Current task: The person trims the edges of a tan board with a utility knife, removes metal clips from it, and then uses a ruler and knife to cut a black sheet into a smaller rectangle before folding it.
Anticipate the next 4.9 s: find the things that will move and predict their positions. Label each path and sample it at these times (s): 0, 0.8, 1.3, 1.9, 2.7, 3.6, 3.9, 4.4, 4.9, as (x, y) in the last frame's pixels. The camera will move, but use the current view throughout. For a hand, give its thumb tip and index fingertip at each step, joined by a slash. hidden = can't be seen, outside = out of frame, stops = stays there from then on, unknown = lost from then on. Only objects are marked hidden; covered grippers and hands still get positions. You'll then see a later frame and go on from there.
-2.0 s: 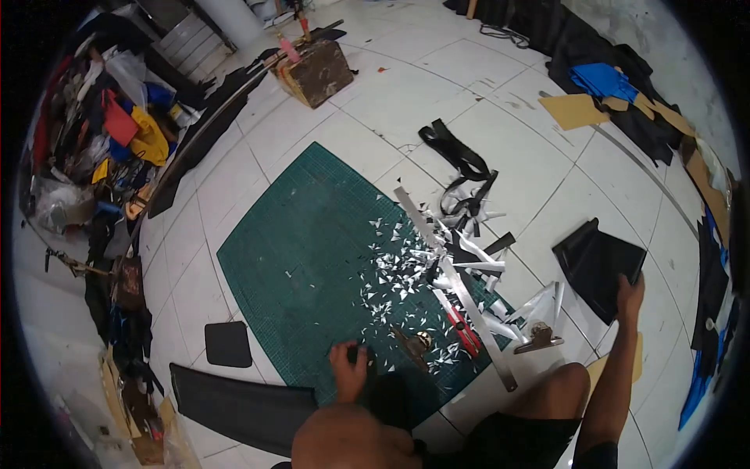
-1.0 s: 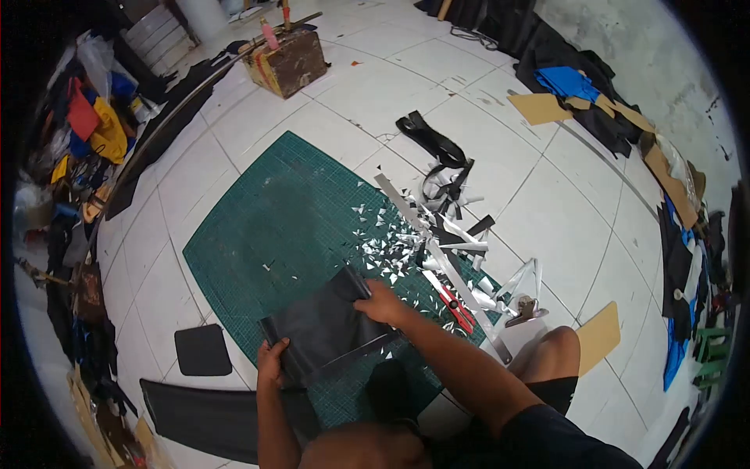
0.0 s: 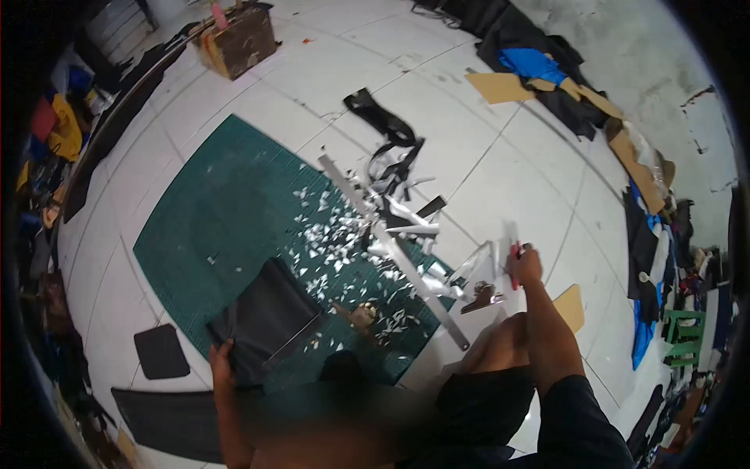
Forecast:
black folded sheet: (267, 321) (267, 320) (238, 327) (166, 328) (169, 328) (186, 313) (187, 323) (200, 292) (244, 310)
metal bulldog clip: (357, 317) (510, 227) (536, 230) stops
long steel ruler: (395, 249) (395, 249) (385, 237) (325, 325) (313, 270) (414, 187) stops
pile of black and white scraps: (369, 234) (369, 234) (369, 234) (374, 236) (400, 212) (397, 201) (405, 189) (412, 190) (401, 186)
left hand: (231, 340)/(225, 335) (229, 339)/(227, 332) (199, 341)/(203, 329) (127, 347)/(133, 329) (132, 341)/(137, 325) (148, 336)/(152, 323) (148, 342)/(151, 331) (155, 317)/(158, 304) (230, 315)/(222, 285)
right hand: (510, 257)/(520, 250) (513, 224)/(519, 224) (416, 283)/(430, 277) (357, 340)/(359, 336) (343, 298)/(347, 297) (300, 308)/(281, 283) (353, 190)/(358, 168) (398, 256)/(393, 229) (353, 277)/(364, 234)

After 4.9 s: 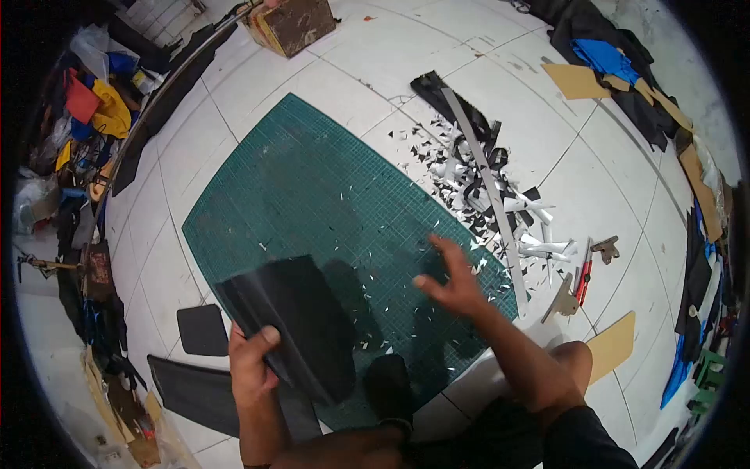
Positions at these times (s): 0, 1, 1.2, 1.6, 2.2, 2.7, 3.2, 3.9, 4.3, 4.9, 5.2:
black folded sheet: (291, 326) (316, 292) (326, 291) (331, 289) (333, 289) (328, 301) (315, 299) (320, 301) (314, 304) stops
left hand: (274, 333)/(268, 295) (277, 310)/(254, 262) (290, 300)/(265, 259) (301, 307)/(258, 260) (303, 320)/(295, 295) (345, 304)/(341, 301) (338, 305)/(335, 293) (326, 312)/(317, 275) (347, 301)/(343, 290) stops
right hand: (415, 288)/(433, 239) (345, 305)/(340, 278) (348, 300)/(344, 275) (364, 289)/(359, 274) (365, 307)/(367, 278) (391, 318)/(419, 267) (376, 297)/(376, 282) (376, 297)/(379, 274) (383, 327)/(373, 284) (388, 326)/(393, 286) (377, 343)/(367, 302)

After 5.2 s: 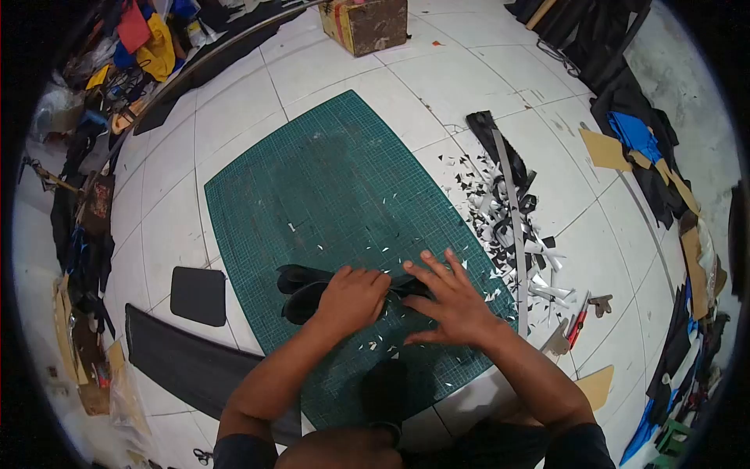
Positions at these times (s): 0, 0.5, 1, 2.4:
left hand: (382, 295)/(383, 283) (384, 295)/(381, 287) (385, 296)/(381, 289) (302, 304)/(292, 288)
right hand: (410, 340)/(410, 300) (418, 334)/(432, 309) (412, 309)/(419, 285) (416, 284)/(423, 276)

